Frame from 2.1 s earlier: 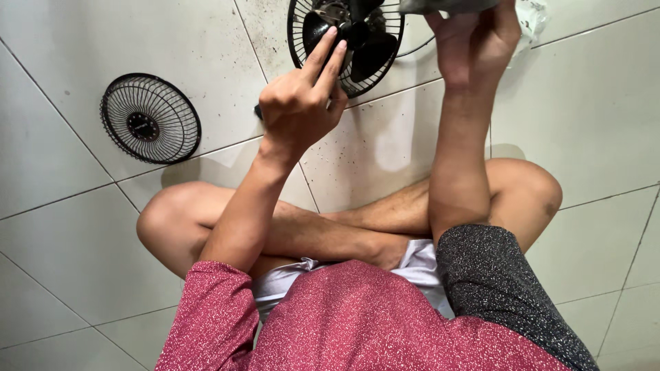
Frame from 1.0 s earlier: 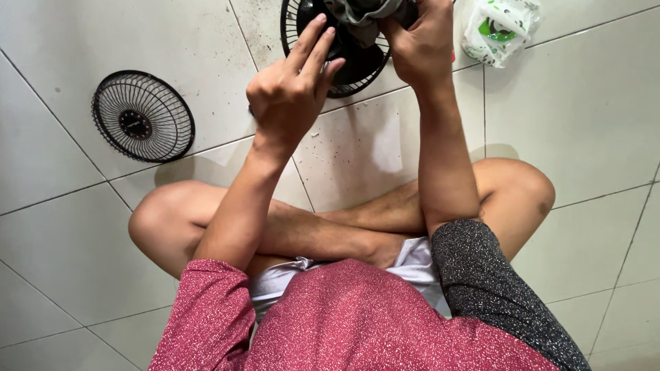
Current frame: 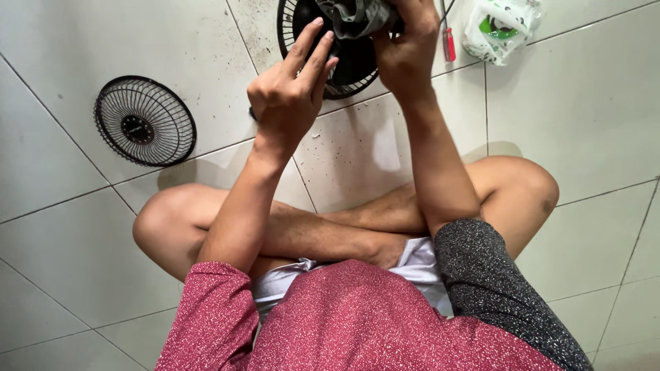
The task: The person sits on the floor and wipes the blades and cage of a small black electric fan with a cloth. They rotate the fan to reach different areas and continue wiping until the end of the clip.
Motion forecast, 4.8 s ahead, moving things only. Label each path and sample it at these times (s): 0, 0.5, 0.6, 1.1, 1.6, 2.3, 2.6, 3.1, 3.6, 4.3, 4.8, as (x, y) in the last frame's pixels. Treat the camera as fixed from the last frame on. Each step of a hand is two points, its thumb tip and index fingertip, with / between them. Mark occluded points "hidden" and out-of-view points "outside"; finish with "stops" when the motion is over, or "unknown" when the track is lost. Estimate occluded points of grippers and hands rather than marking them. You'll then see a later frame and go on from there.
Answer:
dark grey cloth: (359, 16) (462, 7) (395, 30) (489, 6) (432, 11) (347, 34) (354, 31) (355, 30) (356, 29) (396, 21) (415, 13)
left hand: (333, 59)/(329, 36) (331, 56)/(323, 25) (325, 57)/(317, 26) (320, 51)/(308, 14) (364, 90)/(329, 56) (334, 63)/(322, 42) (335, 64)/(323, 37) (329, 61)/(321, 32) (331, 59)/(318, 23) (335, 60)/(315, 18) (335, 60)/(308, 17)
right hand: (379, 21)/outside outside (409, 27)/(422, 0) outside outside/(437, 7) (375, 43)/(384, 9) (381, 40)/(365, 20) unknown

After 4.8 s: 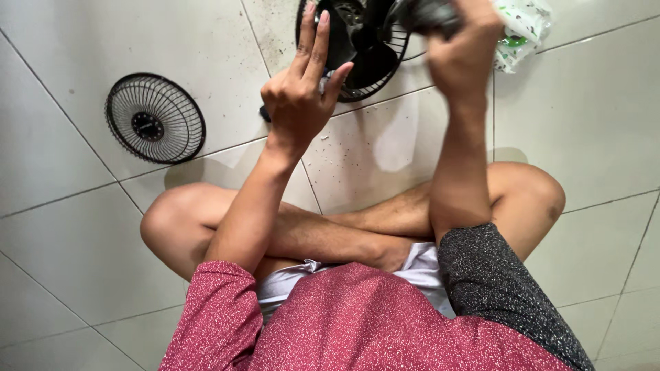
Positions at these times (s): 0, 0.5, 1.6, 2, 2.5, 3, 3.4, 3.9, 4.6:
dark grey cloth: (428, 15) (452, 11) (370, 27) (379, 28) (454, 23) (375, 25) (387, 28) (446, 20) (498, 25)
left hand: (348, 59)/(324, 15) (329, 44)/(321, 18) (356, 69)/(344, 56) (351, 65)/(341, 52) (350, 63)/(342, 51) (353, 64)/(344, 52) (350, 63)/(343, 51) (350, 62)/(343, 50) (337, 53)/(336, 34)
right hand: (439, 26)/(441, 1) (448, 10)/outside (389, 38)/(386, 12) (392, 37)/(393, 18) (478, 11)/(474, 10) (379, 32)/(381, 15) (394, 37)/(392, 33) (463, 5)/outside outside/(510, 9)

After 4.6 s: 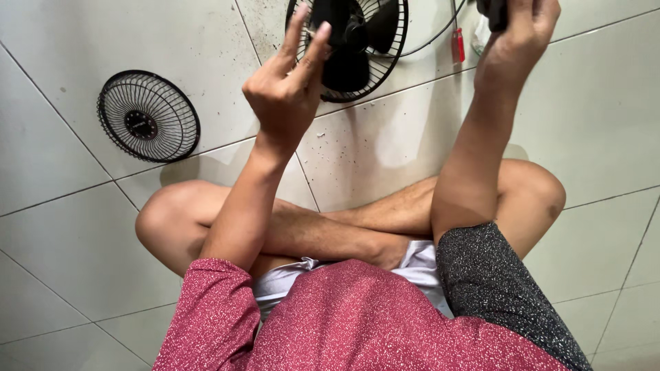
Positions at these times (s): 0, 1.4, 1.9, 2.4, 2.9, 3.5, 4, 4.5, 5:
dark grey cloth: (493, 12) (379, 27) (460, 16) (383, 28) (452, 17) (469, 27) (396, 63) (461, 29) (482, 25)
left hand: (325, 46)/(323, 26) (340, 58)/(324, 42) (337, 55)/(321, 33) (343, 57)/(326, 36) (341, 59)/(325, 37) (366, 83)/(344, 50) (363, 81)/(337, 55) (354, 79)/(337, 54) (340, 69)/(340, 48)
right hand: outside (387, 39)/(389, 39) outside (379, 37)/(381, 33) (474, 17)/(475, 10) outside (406, 72)/(409, 51) outside/(492, 5) (477, 1)/(497, 13)

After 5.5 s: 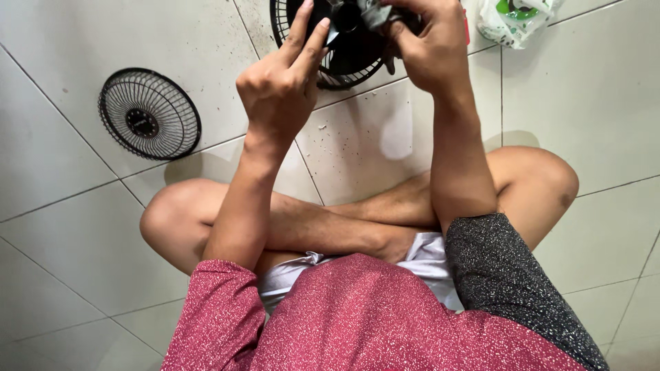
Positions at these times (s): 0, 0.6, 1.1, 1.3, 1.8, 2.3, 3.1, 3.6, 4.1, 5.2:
small black electric fan: (335, 27) (340, 30) (342, 31) (346, 29) (342, 30) (343, 36) (342, 35) (340, 37) (344, 41) (344, 29)
dark grey cloth: (390, 20) (397, 22) (384, 43) (435, 31) (400, 14) (397, 16) (422, 33) (391, 42) (392, 39) (351, 26)
left hand: (316, 43)/(324, 21) (303, 47)/(332, 22) (325, 44)/(322, 18) (370, 77)/(342, 38) (353, 81)/(349, 33) (303, 79)/(352, 43) (334, 71)/(343, 46) (326, 67)/(329, 43) (320, 72)/(339, 41) (333, 61)/(316, 43)
right hand: (393, 24)/(381, 1) (426, 32)/(414, 14) (417, 47)/(408, 25) (459, 27)/(453, 6) (423, 15)/outside (412, 10)/outside (419, 47)/(426, 11) (394, 59)/(396, 33) (399, 60)/(399, 30) (360, 55)/(349, 37)

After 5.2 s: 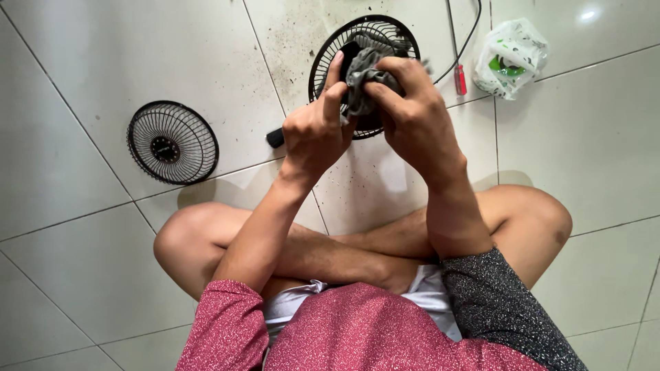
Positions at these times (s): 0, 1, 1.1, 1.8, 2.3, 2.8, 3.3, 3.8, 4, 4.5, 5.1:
small black electric fan: (364, 76) (362, 82) (361, 80) (368, 85) (347, 77) (326, 62) (376, 90) (366, 88) (367, 88) (342, 72) (243, 67)
dark grey cloth: (371, 74) (455, 74) (416, 84) (480, 74) (478, 71) (446, 85) (437, 102) (431, 98) (431, 99) (447, 80) (501, 66)
left hand: (352, 102)/(339, 86) (362, 104)/(354, 62) (361, 103)/(353, 62) (346, 98)/(317, 48) (289, 64)/(296, 49) (287, 84)/(278, 59) (353, 120)/(386, 116) (374, 127)/(387, 121) (376, 126)/(387, 119) (304, 71)/(302, 56) (159, 57)/(168, 43)
right hand: (378, 98)/(370, 83) (464, 83)/(458, 61) (437, 92)/(429, 70) (492, 83)/(497, 55) (478, 78)/(482, 56) (468, 72)/(460, 60) (419, 69)/(424, 55) (420, 81)/(413, 61) (419, 79)/(412, 57) (439, 54)/(439, 44) (518, 60)/(525, 40)

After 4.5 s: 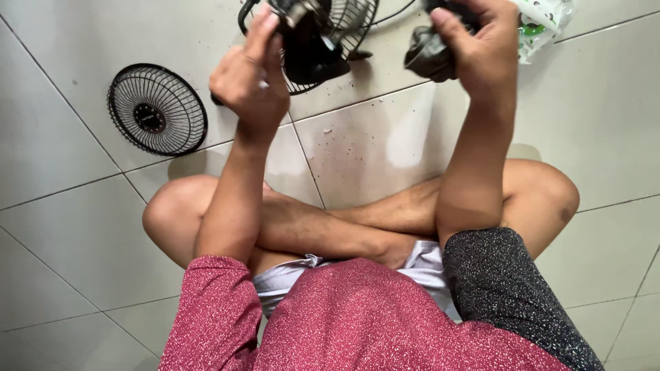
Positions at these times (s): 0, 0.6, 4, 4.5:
small black electric fan: (315, 36) (206, 31) (360, 78) (360, 78)
dark grey cloth: (437, 45) (500, 30) (452, 36) (447, 35)
left hand: (272, 35)/(268, 17) (108, 20)/(118, 3) unknown
right hand: (428, 15)/(429, 3) (519, 22)/outside (468, 54)/(494, 6) (465, 42)/outside

